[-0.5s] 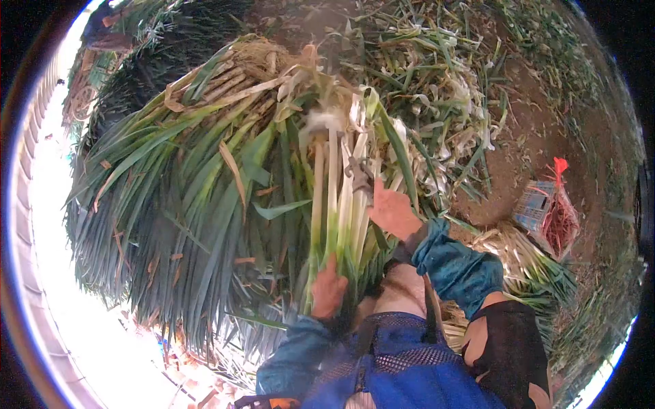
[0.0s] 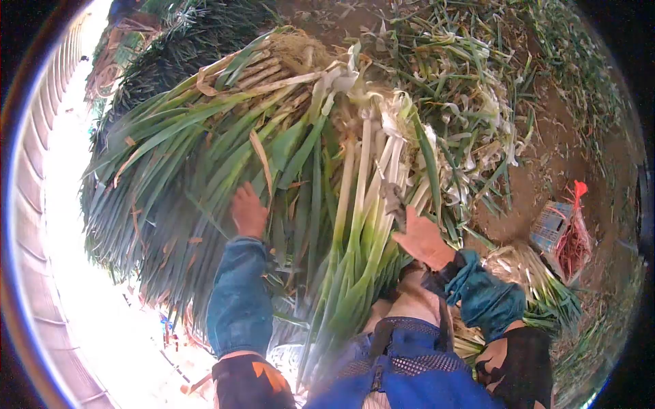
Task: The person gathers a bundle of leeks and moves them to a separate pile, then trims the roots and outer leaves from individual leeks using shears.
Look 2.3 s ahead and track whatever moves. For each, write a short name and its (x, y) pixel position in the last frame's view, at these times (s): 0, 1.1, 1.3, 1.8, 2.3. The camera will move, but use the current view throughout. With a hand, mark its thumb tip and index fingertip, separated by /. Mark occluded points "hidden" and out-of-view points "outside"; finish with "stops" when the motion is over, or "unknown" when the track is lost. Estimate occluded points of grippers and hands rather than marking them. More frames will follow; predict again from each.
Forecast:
metal shears: (394, 206) (354, 231) (354, 237) (370, 221) (344, 234)
leek with loose outer leaves: hidden (331, 197) (336, 199) (339, 200) (318, 254)
left hand: (258, 202)/(248, 185) (337, 206)/(322, 201) (339, 215)/(325, 210) (348, 206)/(337, 202) (324, 274)/(312, 265)
right hand: (398, 235)/(411, 212) (367, 275)/(378, 247) (368, 276)/(378, 255) (376, 265)/(390, 238) (359, 271)/(369, 244)

